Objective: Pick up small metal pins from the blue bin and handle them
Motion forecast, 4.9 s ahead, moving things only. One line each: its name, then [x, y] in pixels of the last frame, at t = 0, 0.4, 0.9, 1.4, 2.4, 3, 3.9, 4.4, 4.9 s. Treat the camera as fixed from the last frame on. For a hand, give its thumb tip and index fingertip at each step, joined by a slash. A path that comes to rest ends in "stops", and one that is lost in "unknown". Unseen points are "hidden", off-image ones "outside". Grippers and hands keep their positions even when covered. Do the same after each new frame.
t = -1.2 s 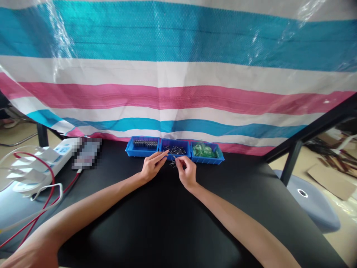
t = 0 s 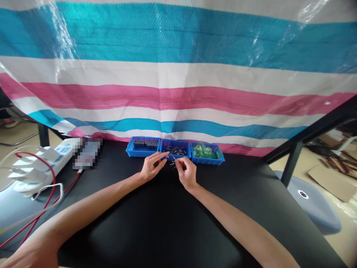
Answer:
left hand: [166, 160]/[169, 152] [166, 160]/[170, 156] [165, 161]/[168, 160] [165, 160]/[169, 157] [166, 160]/[163, 164] [167, 159]/[169, 158] [170, 163]/[171, 162] [166, 158]/[167, 157] [168, 161]/[168, 160]

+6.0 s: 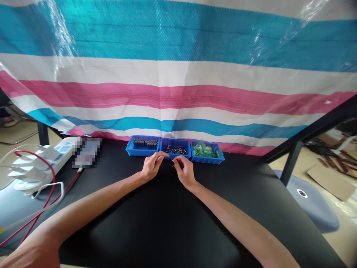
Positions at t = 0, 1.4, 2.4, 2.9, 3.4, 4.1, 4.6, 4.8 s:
right hand: [175, 160]/[173, 163] [172, 162]/[170, 163] [174, 161]/[169, 159] [172, 163]/[168, 162] [170, 165]/[168, 170] [172, 165]/[171, 170] stops

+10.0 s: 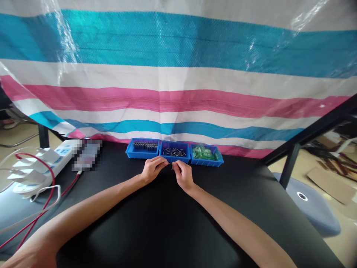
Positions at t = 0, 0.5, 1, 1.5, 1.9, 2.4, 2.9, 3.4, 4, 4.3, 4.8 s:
left hand: [167, 163]/[168, 164] [166, 163]/[170, 157] [168, 163]/[171, 161] [174, 175]/[178, 170] [174, 175]/[178, 171] [173, 172]/[175, 171] [170, 166]/[171, 166] [168, 163]/[171, 162] [167, 162]/[170, 162] [167, 162]/[170, 162] [168, 163]/[171, 159]
right hand: [174, 164]/[173, 170] [170, 168]/[168, 172] [180, 158]/[177, 166] unknown

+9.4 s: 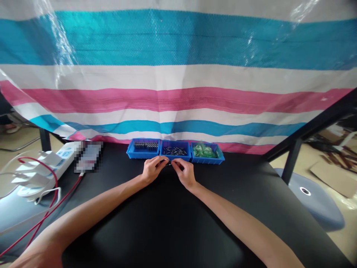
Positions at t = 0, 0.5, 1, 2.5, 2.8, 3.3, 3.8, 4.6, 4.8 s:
right hand: [173, 162]/[171, 163] [172, 163]/[170, 163] [173, 163]/[170, 162] [173, 166]/[170, 169] stops

